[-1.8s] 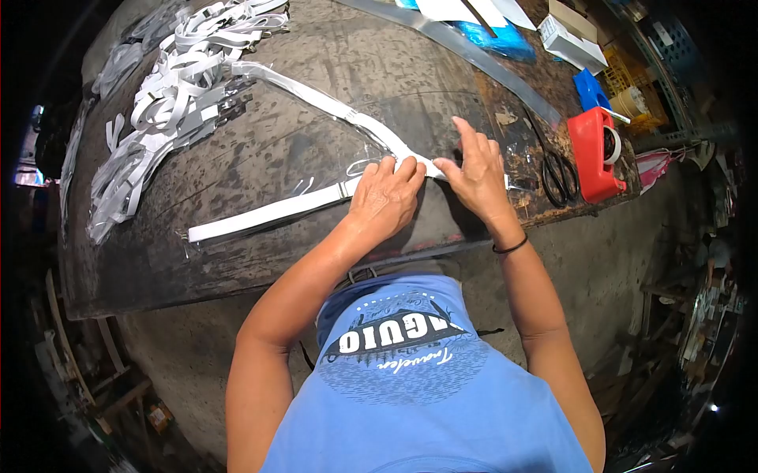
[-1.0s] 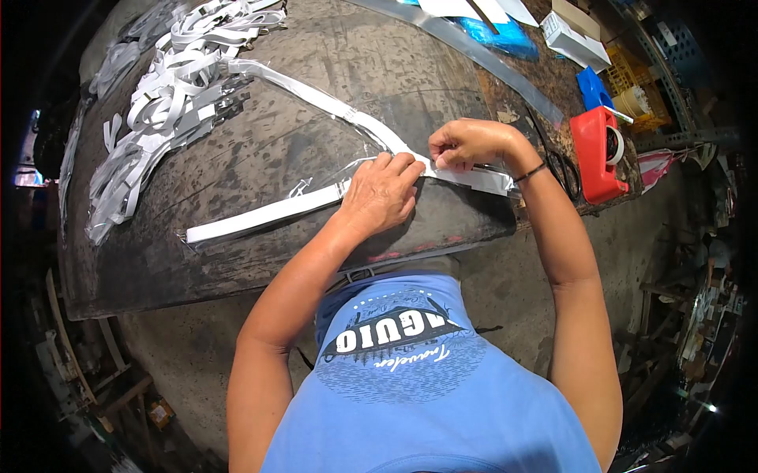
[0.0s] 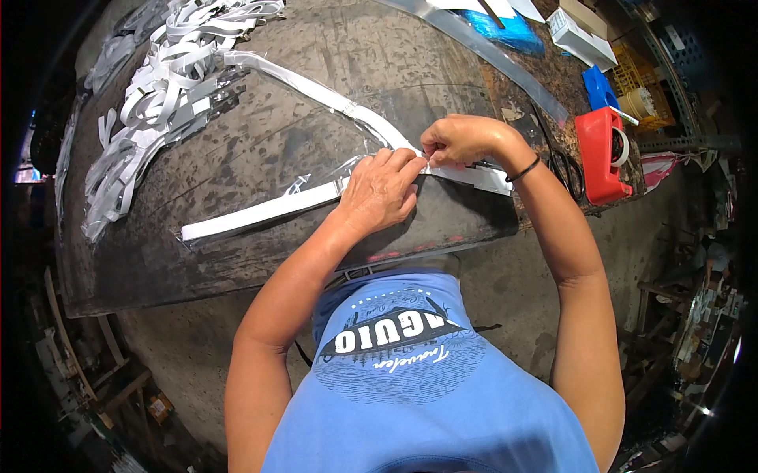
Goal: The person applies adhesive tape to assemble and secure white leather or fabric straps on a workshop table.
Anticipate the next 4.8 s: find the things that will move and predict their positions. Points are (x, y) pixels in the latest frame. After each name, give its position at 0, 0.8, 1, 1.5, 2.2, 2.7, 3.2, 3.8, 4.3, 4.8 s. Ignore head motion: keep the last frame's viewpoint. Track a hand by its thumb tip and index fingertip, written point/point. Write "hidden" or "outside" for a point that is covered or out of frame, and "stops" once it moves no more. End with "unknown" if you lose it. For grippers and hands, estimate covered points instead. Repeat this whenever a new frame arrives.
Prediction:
piece of clear tape: hidden hidden hidden hidden (626, 176) (625, 189) (621, 192) (569, 207) (467, 189) (448, 189)
left hand: (409, 191)/(423, 163) (409, 192)/(424, 165) (418, 190)/(427, 165) (426, 173)/(432, 159) (436, 198)/(437, 154) (436, 198)/(438, 154) (435, 196)/(437, 152) (438, 187)/(441, 156) (459, 211)/(453, 207) (428, 210)/(431, 193)
right hand: (435, 166)/(441, 162) (435, 156)/(455, 144) (432, 158)/(455, 147) (604, 172)/(603, 172) (630, 175)/(631, 177) (626, 193)/(634, 187) (627, 194)/(632, 189) (586, 210)/(602, 184) (487, 196)/(489, 157) (458, 196)/(458, 194)

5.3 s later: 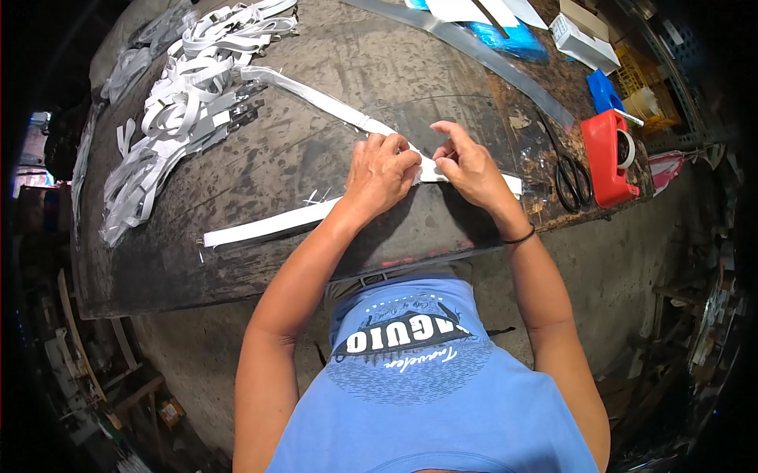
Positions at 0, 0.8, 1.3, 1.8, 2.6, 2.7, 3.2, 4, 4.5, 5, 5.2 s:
left hand: (414, 169)/(417, 162) (403, 184)/(413, 167) (404, 186)/(413, 166) (401, 187)/(414, 166) (402, 181)/(414, 156) (410, 157)/(417, 126) (487, 150)/(490, 108) (284, 240)/(260, 207) (253, 239)/(223, 212) (246, 236)/(221, 213) unknown
right hand: (442, 161)/(436, 129) (434, 143)/(436, 137) (429, 162)/(435, 161) (428, 165)/(432, 160) (428, 148)/(444, 134) (452, 119)/(465, 117) (576, 433)/(564, 394) (421, 218)/(427, 176) (649, 181)/(642, 185) (637, 177)/(641, 174) (635, 191)/(643, 183)

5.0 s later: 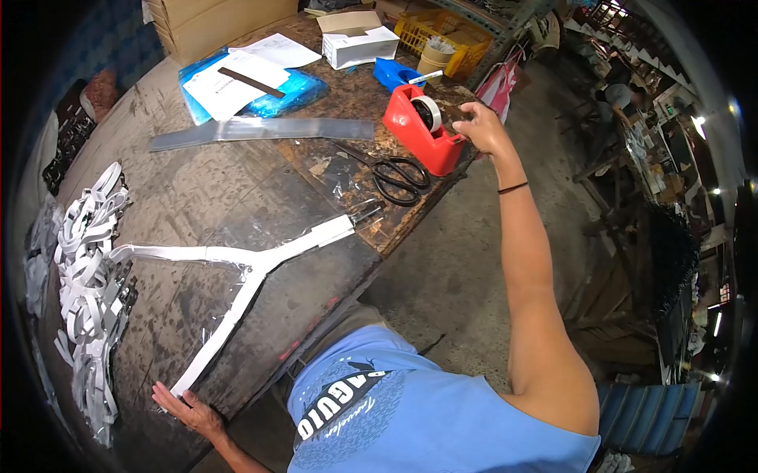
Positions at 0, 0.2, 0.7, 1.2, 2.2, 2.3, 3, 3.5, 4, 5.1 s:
piece of clear tape: (454, 125) (460, 138) (458, 147) (311, 279) (201, 331) (186, 352) (185, 371) (184, 347) (189, 336) (201, 337)
small clear plastic sleeve: hidden hidden hidden hidden hidden hidden hidden (137, 428) (144, 422) (154, 438)
right hand: (454, 124)/(459, 117) (460, 138)/(467, 123) (457, 146)/(469, 125) (315, 269)/(295, 216) (201, 334)/(201, 328) (189, 354)/(172, 334) (194, 371)/(158, 342) (189, 347)/(158, 310) (195, 338)/(167, 298) (208, 336)/(178, 301)

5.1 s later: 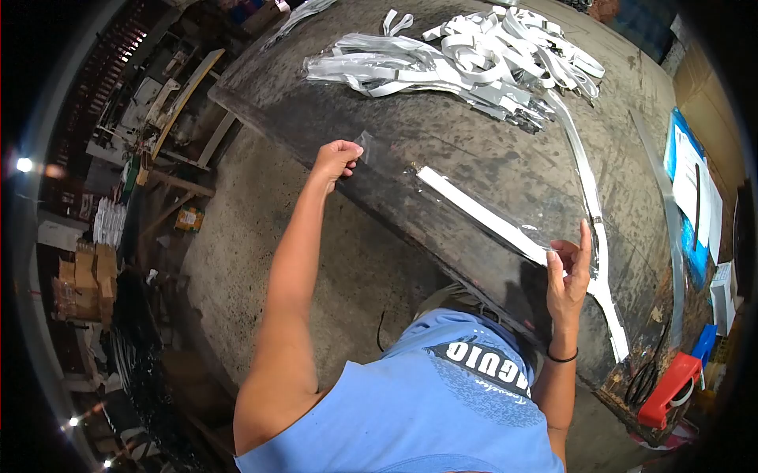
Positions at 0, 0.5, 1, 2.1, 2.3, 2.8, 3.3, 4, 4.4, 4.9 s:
piece of clear tape: (551, 245) (549, 241) (535, 200) (478, 192) (482, 182) (459, 194) (457, 197) (461, 201) hidden hidden
small clear plastic sleeve: (365, 147) (426, 171) (415, 171) (417, 169) (418, 170) (415, 174) (417, 170) (416, 170) (431, 179) (432, 178)
left hand: (362, 149)/(359, 148) (431, 180)/(427, 175) (446, 210)/(451, 201) (443, 198)/(448, 188) (448, 204)/(452, 195) (447, 211)/(449, 201) (444, 206)/(448, 196) (446, 206)/(450, 195) (449, 197)/(454, 176) (511, 200)/(509, 161)
right hand: (552, 253)/(585, 220) (551, 247)/(584, 212) (541, 204)/(562, 168) (465, 201)/(490, 153) (479, 189)/(495, 155) (469, 205)/(477, 203) (465, 204)/(471, 200) (468, 204)/(480, 184) (562, 218)/(571, 204) (617, 327)/(636, 313)

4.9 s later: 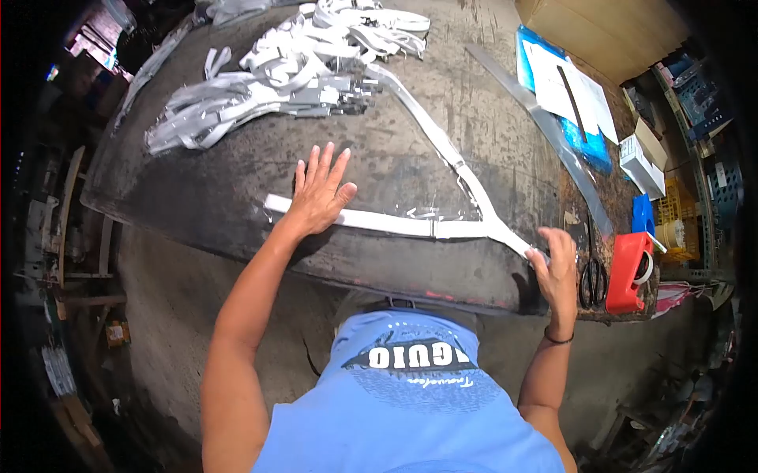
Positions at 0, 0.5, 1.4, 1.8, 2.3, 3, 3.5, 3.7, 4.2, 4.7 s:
white Y-shaped suspender strap in clear wrap: (494, 227) (495, 228) (509, 258) stops
small clear plastic sleeve: (274, 205) (284, 205) (290, 207) (290, 207) (290, 207) (290, 207) (290, 207) (290, 207) (290, 207) hidden
piece of clear tape: hidden hidden hidden (642, 294) (632, 311) (605, 317) (542, 253) (532, 238) (544, 202) (467, 112)
left hand: (356, 189)/(344, 152) (453, 233)/(462, 201) (486, 305)/(497, 296) (483, 307)/(491, 299) (482, 309)/(491, 298) (496, 295)/(502, 285) (532, 257)/(527, 252) (527, 236)/(522, 233) (442, 132)/(437, 100) (451, 132)/(452, 106)
right hand: (530, 252)/(543, 230) (542, 270)/(546, 260) (646, 293)/(638, 298) (644, 296)/(650, 291) (637, 311)/(647, 304) (615, 318)/(635, 299) (553, 266)/(569, 230) (540, 251)/(540, 224) (549, 197)/(564, 179) (470, 122)/(495, 91)

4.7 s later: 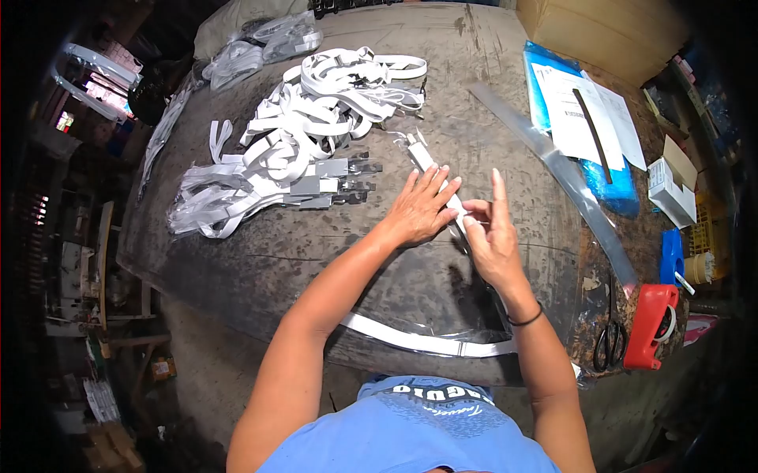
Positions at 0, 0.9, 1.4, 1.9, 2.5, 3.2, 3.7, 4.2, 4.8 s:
piece of clear tape: (465, 207) hidden hidden hidden (474, 206) (440, 174) (436, 169) stops
small clear plastic sleeve: hidden (395, 128) (393, 115) (407, 131) (406, 139) stops
left hand: (456, 213)/(456, 179) (412, 147)/(396, 118) (391, 109)/(386, 110) (402, 142)/(401, 134) (407, 181)/(422, 156) (413, 187)/(426, 164) (412, 187)/(426, 168) unknown
right hand: (468, 220)/(497, 173) (443, 266)/(461, 224) (444, 267)/(466, 221) (444, 267)/(467, 220) (460, 242)/(488, 191) (447, 196)/(444, 154) (444, 161)/(448, 165) (433, 171)/(441, 174) (434, 172)/(442, 174)

